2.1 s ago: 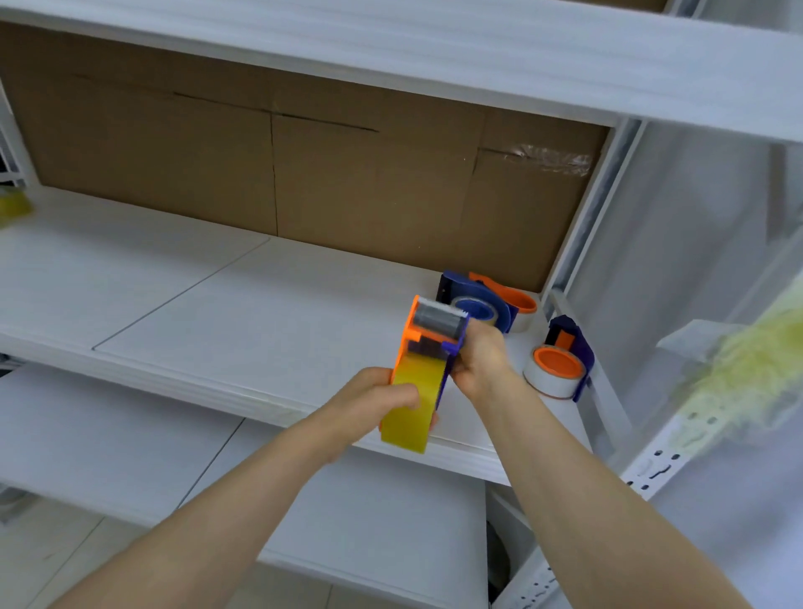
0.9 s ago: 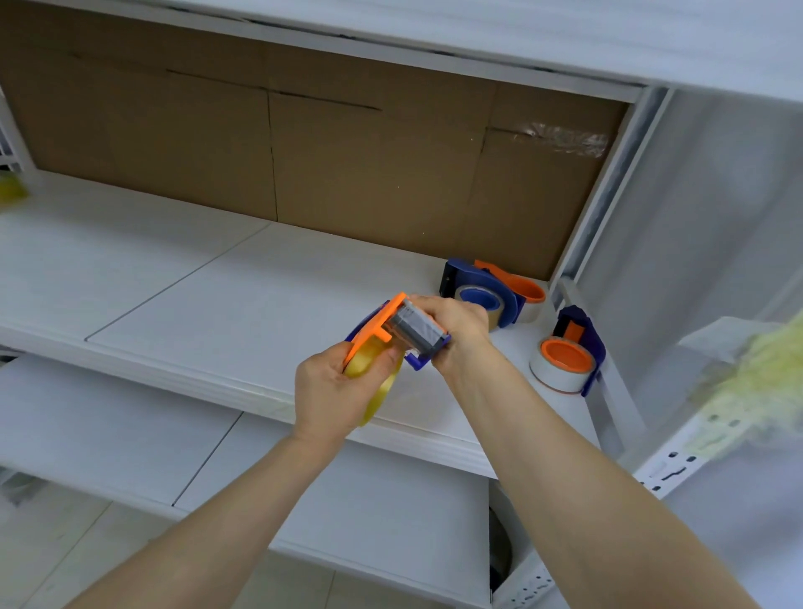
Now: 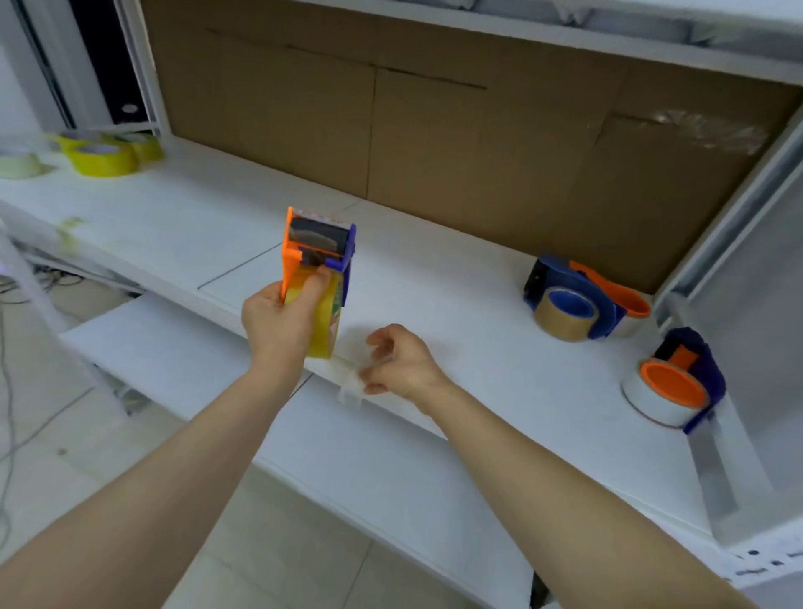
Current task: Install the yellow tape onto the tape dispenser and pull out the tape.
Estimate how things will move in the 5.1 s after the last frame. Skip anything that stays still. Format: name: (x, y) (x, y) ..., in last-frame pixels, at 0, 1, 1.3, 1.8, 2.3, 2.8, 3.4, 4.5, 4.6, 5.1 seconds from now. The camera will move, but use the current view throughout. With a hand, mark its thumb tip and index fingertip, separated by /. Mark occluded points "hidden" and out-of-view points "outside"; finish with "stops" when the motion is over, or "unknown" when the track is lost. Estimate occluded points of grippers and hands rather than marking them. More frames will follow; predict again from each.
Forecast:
orange and blue tape dispenser with yellow tape: (316, 279) (315, 272) (340, 281) (428, 303) (477, 318) (480, 321) (495, 320) (491, 338) (492, 343) (487, 348)
scrap of clear tape: (353, 387) (350, 376) (354, 372) (361, 363) (369, 353) stops
left hand: (327, 268)/(313, 300) (328, 260)/(316, 293) (348, 277)/(337, 304) (436, 292)/(421, 329) (506, 363)/(487, 344) (509, 308)/(488, 335) (524, 333)/(511, 328) (507, 310)/(490, 333) (503, 304)/(488, 335) (518, 342)/(504, 348)
right hand: (362, 378)/(364, 347) (350, 374)/(345, 349) (364, 398)/(349, 340) (440, 268)/(455, 236) (501, 258)/(501, 262) (517, 280)/(509, 281) (532, 244)/(529, 246) (513, 281)/(521, 276) (510, 282)/(520, 282) (510, 283)/(514, 281)

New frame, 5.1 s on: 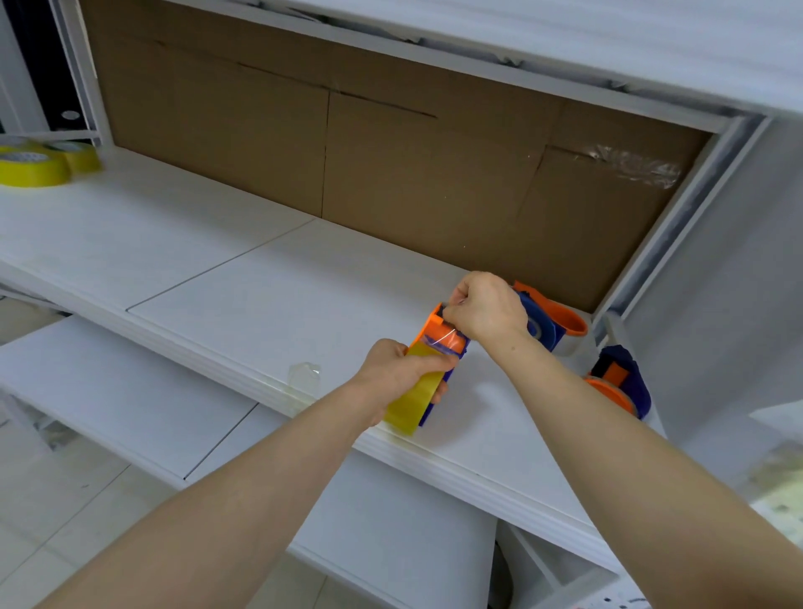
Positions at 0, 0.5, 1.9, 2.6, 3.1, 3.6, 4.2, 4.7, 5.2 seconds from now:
left hand: (455, 364)/(443, 371) (450, 353)/(438, 369) (457, 351)/(442, 368) (464, 347)/(448, 374) (441, 351)/(429, 362) (433, 337)/(420, 330) (436, 332)/(419, 320) (429, 337)/(439, 317) (439, 327)/(438, 328)
right hand: (451, 306)/(455, 303) (441, 320)/(447, 307) (449, 297)/(459, 303) (454, 291)/(470, 293) (461, 292)/(471, 296) (438, 279)/(449, 285) (443, 288)/(451, 299) (446, 321)/(447, 323) (453, 324)/(451, 320)

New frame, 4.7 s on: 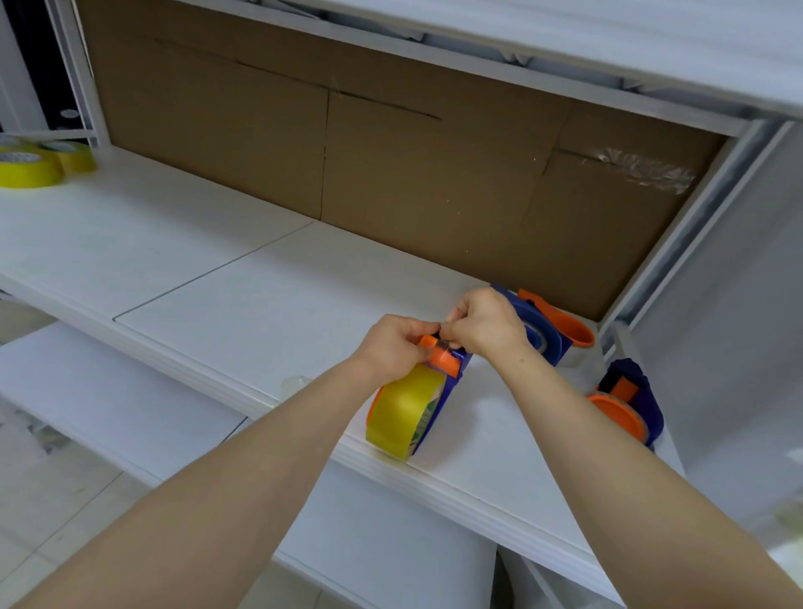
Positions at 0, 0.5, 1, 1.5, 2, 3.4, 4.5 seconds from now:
orange and blue tape dispenser with yellow tape: (417, 396) (420, 390) (426, 386) (425, 390) (447, 378) (436, 388) (416, 388)
left hand: (429, 352)/(440, 329) (439, 339)/(438, 341) (435, 339)/(427, 338) (466, 372)/(438, 374) (434, 365)/(409, 344) (435, 366)/(406, 353) (417, 378)/(386, 348)
right hand: (447, 334)/(448, 336) (454, 336)/(452, 332) (448, 331)/(449, 329) (442, 326)/(451, 326) (458, 310)/(467, 315) (462, 317)/(472, 321) (443, 348)/(440, 353)

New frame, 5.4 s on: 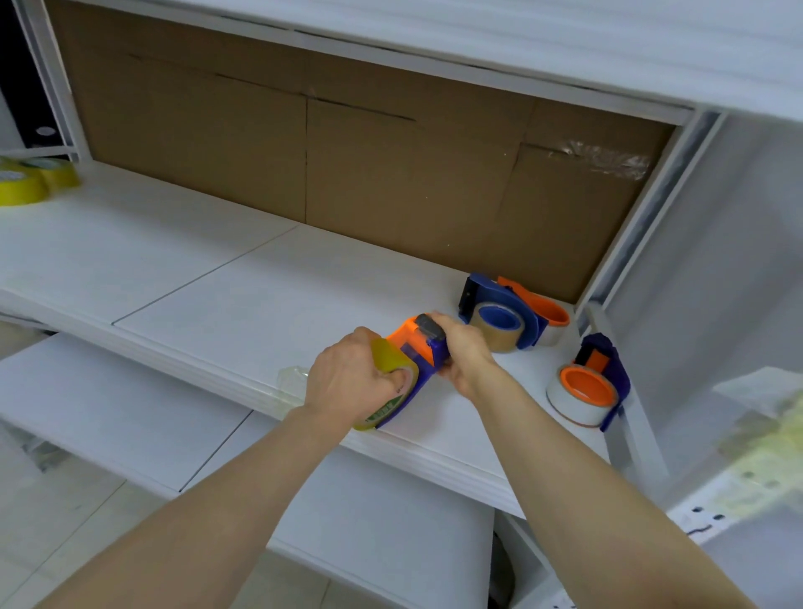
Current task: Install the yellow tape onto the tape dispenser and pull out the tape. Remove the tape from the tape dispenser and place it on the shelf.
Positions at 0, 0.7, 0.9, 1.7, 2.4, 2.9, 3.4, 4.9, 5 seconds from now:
orange and blue tape dispenser with yellow tape: (404, 368) (482, 378) (493, 380) stops
blue tape dispenser: (499, 310) (499, 310) (499, 310) (484, 288) (379, 299) (369, 341) (402, 330) hidden hidden
brown tape roll: (496, 326) (496, 326) (496, 326) (485, 316) (393, 306) (410, 320) (460, 320) outside outside
left hand: (405, 358)/(375, 334) (463, 328)/(439, 353) (450, 321)/(424, 332) (412, 292)/(403, 303) (365, 269)/(354, 298) (365, 292)/(375, 311) (383, 332)/(380, 345) outside outside
right hand: (426, 316)/(423, 326) (496, 367)/(499, 370) (514, 378)/(522, 371) (476, 328)/(498, 324) (390, 297)/(391, 313) (411, 318)/(407, 323) (452, 302)/(449, 308) outside outside

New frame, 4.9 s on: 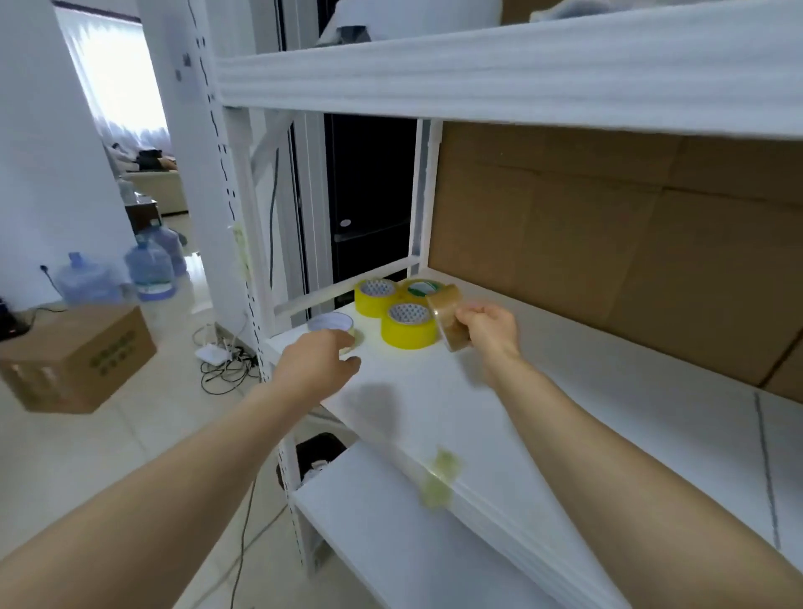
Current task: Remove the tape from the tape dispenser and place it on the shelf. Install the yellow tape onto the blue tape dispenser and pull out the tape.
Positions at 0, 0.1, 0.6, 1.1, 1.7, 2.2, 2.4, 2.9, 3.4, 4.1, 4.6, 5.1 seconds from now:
brown tape roll: (449, 318) (444, 309) (463, 325) (394, 326) (415, 334) stops
yellow tape roll: (409, 324) (409, 324) (416, 324) (404, 264) (761, 468) hidden hidden hidden outside outside outside outside
left hand: (356, 355)/(351, 337) (365, 338)/(362, 321) (411, 325)/(419, 314) (392, 248)/(397, 252) (778, 479)/(787, 467) unknown
right hand: (459, 312)/(456, 307) (455, 305)/(452, 298) (466, 314)/(466, 317) (383, 335)/(386, 320) outside/(787, 500) unknown

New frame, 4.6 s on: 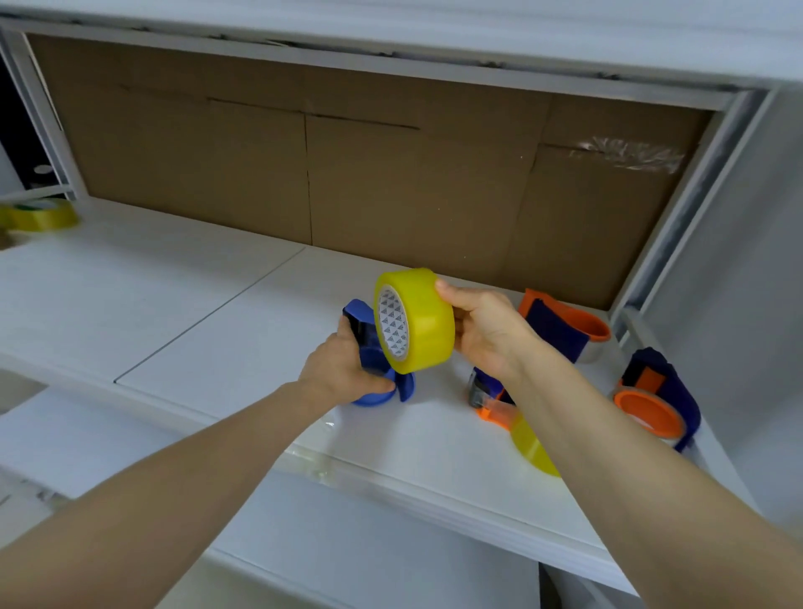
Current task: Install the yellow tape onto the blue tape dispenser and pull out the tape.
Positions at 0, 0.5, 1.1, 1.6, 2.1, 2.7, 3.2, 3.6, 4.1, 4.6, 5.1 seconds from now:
blue tape dispenser: (375, 358) (300, 360) (300, 360) (300, 360) (318, 336) (314, 351) (306, 325) (336, 320) (336, 327) (323, 328) (324, 331)
yellow tape roll: (414, 320) (395, 305) (342, 340) (349, 360) (348, 373) (375, 344) (373, 360) (378, 350) (369, 351) stops
left hand: (397, 387)/(364, 337) (348, 348)/(334, 304) (321, 333)/(324, 329) (328, 350)/(325, 352) (310, 345)/(312, 362) (356, 292)/(328, 318) (393, 342)/(365, 326) (379, 322)/(373, 332) (365, 331)/(355, 332) (356, 334)/(353, 332) (353, 334)/(356, 334)
right hand: (428, 287)/(423, 294) (403, 283)/(400, 289) (362, 363)/(350, 345) (374, 371)/(356, 354) (330, 359)/(390, 322) (369, 332)/(381, 341) (397, 321)/(380, 327) (396, 326)/(391, 319) (389, 305)/(382, 335) (371, 364)/(366, 337) (371, 355)/(366, 337)

